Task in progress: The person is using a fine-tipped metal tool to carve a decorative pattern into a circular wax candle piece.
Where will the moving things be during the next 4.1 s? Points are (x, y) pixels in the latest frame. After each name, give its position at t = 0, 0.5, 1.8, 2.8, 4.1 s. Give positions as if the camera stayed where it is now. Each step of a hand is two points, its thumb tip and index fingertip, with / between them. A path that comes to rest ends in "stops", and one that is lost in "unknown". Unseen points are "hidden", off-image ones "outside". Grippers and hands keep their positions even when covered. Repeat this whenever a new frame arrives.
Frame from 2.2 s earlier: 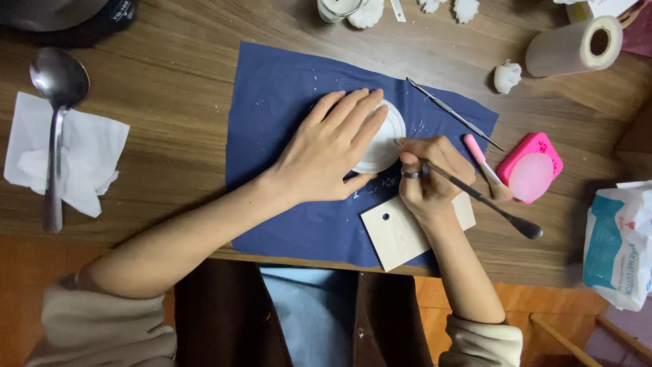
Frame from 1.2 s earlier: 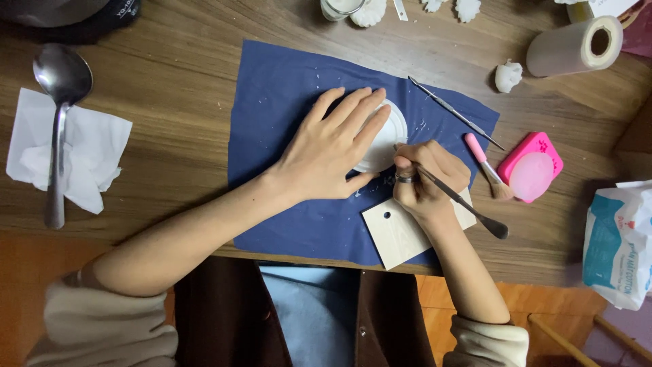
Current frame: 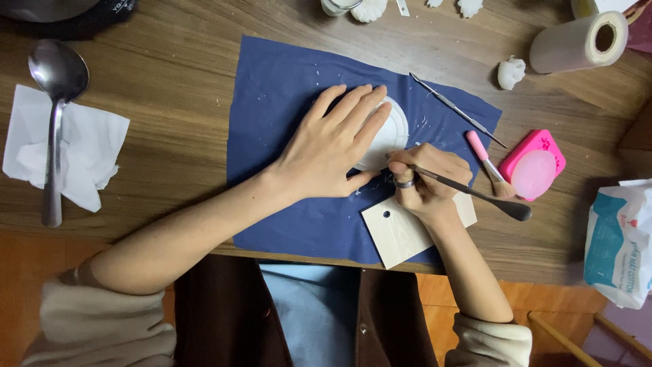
metal carving tool with spoon-shaped end: (458, 187) (456, 188) (470, 203) (477, 199) (500, 171)
left hand: (369, 169)/(389, 110) (369, 172)/(389, 111) (367, 166)/(402, 105) (371, 166)/(392, 103) (371, 172)/(407, 108)
right hand: (391, 162)/(391, 166) (391, 164)/(390, 167) (408, 172)/(395, 172) (424, 174)/(404, 170) (433, 152)/(414, 160)

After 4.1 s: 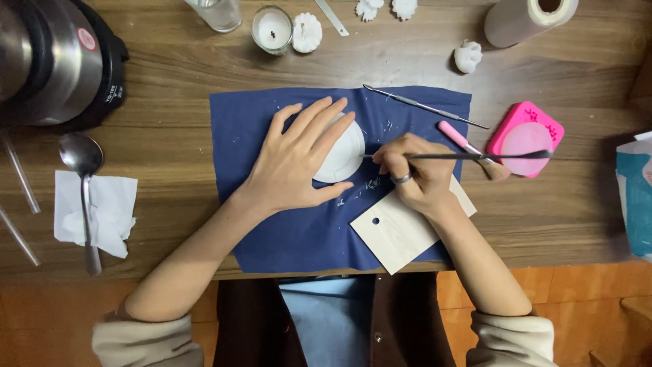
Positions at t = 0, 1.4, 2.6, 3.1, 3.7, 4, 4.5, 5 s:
round white wax disc: (336, 149) (344, 144) (388, 165) (394, 164) (371, 179) (333, 147) (326, 162) (325, 162)
metal carving tool with spoon-shaped end: (455, 156) (434, 190) (461, 175) (461, 176) (417, 244) (456, 226) (485, 147) (503, 173)
pink-handled brush: (473, 151) (473, 151) (473, 151) (473, 151) (473, 151) (473, 151) (457, 128) (445, 154)
left hand: (346, 181)/(357, 116) (325, 120)/(352, 123) (354, 167)/(362, 154) (363, 169)/(364, 155) (358, 213)/(370, 125) (299, 153)/(348, 95) (286, 146)/(366, 132) (289, 131)/(360, 128)
right hand: (384, 152)/(375, 162) (408, 151)/(395, 138) (402, 149)/(397, 150) (411, 147)/(403, 143) (382, 206)/(374, 194) (402, 195)/(395, 139) (451, 123)/(467, 121) (465, 161)/(473, 143)

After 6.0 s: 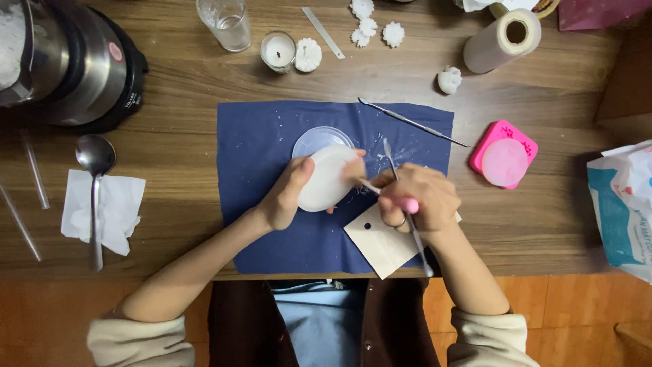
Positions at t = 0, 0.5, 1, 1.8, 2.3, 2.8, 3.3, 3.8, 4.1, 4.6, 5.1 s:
metal carving tool with spoon-shaped end: (407, 209) (467, 165) (439, 193) (465, 191) (443, 218) (432, 221) (450, 202) (448, 185) (479, 196) (466, 164) (497, 162)
pink-handled brush: (381, 191) (453, 137) (438, 155) stops
left hand: (318, 160)/(359, 161) (316, 174)/(361, 159) (324, 169)/(305, 195) (331, 181)/(315, 203) (332, 181)/(326, 200) (335, 179)/(328, 197) (335, 178)/(323, 199) (334, 174)/(319, 200) (332, 164)/(316, 191) (336, 168)/(323, 190) (337, 171)/(324, 192)
right hand: (380, 192)/(384, 195) (441, 128)/(458, 139) (394, 177)/(394, 162) (409, 185)/(390, 177) (391, 198)/(386, 185) (379, 199)/(377, 186) (384, 187)/(379, 176) (392, 180)/(384, 174) (437, 184)/(410, 175) (436, 164)/(407, 167) (465, 158)/(418, 165)

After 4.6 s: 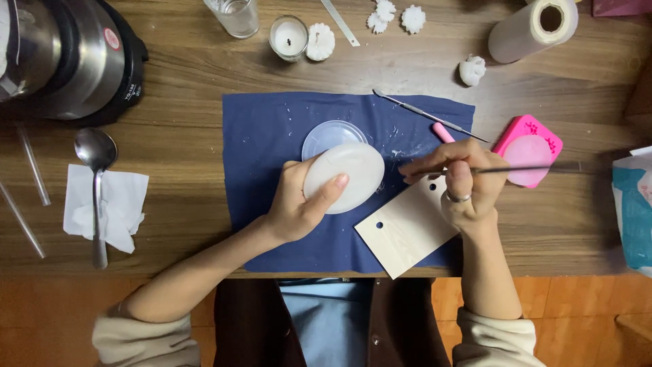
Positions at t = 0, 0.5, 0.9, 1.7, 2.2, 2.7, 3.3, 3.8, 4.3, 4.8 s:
round white wax disc: (344, 177) (345, 181) (348, 182) (347, 189) (346, 191) (345, 190) (345, 183) (344, 183) stops
metal carving tool with spoon-shaped end: (494, 169) (527, 167) (474, 249) (440, 262) (439, 266) (437, 267) (423, 273) (445, 260) (424, 272) (424, 274)
left hand: (349, 170)/(334, 191) (350, 172)/(335, 194) (351, 175)/(339, 192) (369, 206)/(375, 169) (370, 208)/(377, 176) (365, 204)/(369, 176) (362, 192)/(362, 186) (356, 187)/(346, 198) (347, 190)/(351, 194) (352, 187)/(354, 193)
right hand: (462, 169)/(426, 169) (493, 162)/(437, 165) (386, 220)/(392, 212) (364, 228)/(372, 211) (372, 224)/(371, 214) (367, 216)/(370, 210) (368, 206)/(368, 201) (364, 210)/(368, 201) (374, 210)/(362, 209) (363, 209)/(362, 208)

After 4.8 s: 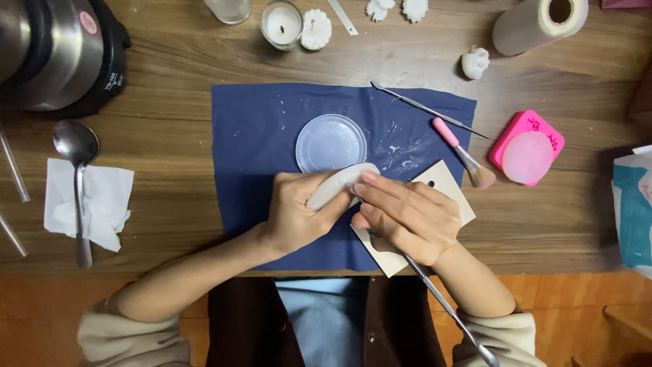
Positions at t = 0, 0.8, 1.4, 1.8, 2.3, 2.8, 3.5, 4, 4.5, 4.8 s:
metal carving tool with spoon-shaped end: (423, 277) (425, 277) (454, 262) (422, 271) (421, 277) (420, 279) (420, 279) (417, 278) (467, 250) (444, 257)
left hand: (349, 184)/(351, 190) (355, 183)/(344, 200) (352, 181)/(336, 205) (347, 180)/(338, 202) (349, 182)/(350, 192) (349, 186)/(355, 186) (354, 189)/(358, 181) (354, 191)/(359, 177) (344, 184)/(344, 189) (350, 183)/(337, 205)
right hand: (359, 208)/(359, 207) (365, 204)/(367, 204) (370, 210)/(375, 204) (367, 211)/(354, 210) (361, 209)/(359, 209) (361, 207)/(364, 206) (366, 209)/(369, 210) (367, 210)/(368, 208) (377, 201)/(383, 191) (355, 210)/(363, 202)

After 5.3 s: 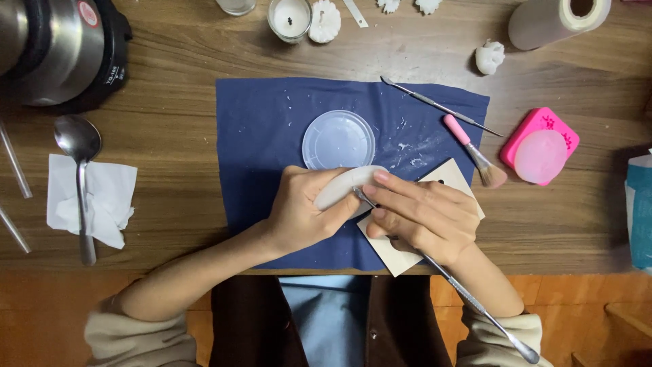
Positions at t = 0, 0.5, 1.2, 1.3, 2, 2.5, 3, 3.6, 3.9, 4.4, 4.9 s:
metal carving tool with spoon-shaped end: (444, 273) (444, 276) (431, 281) (432, 281) (433, 282) (435, 280) (436, 277) (437, 277) (474, 245) (451, 264) (444, 275)
left hand: (357, 184)/(352, 202) (360, 184)/(367, 177) (358, 186)/(366, 176) (360, 186)/(368, 177) (361, 189)/(370, 173) (363, 188)/(372, 172) (362, 187)/(368, 174) (362, 190)/(366, 173) (357, 189)/(357, 184) (357, 188)/(363, 192) (358, 189)/(366, 178)
right hand: (373, 218)/(372, 211) (372, 213)/(371, 205) (372, 204)/(372, 204) (373, 204)/(373, 204) (379, 206)/(377, 206) (380, 205)/(379, 203) (381, 203)/(383, 204) (383, 204)/(387, 207) (392, 197)/(397, 191) (369, 213)/(375, 210) (373, 212)/(373, 204)

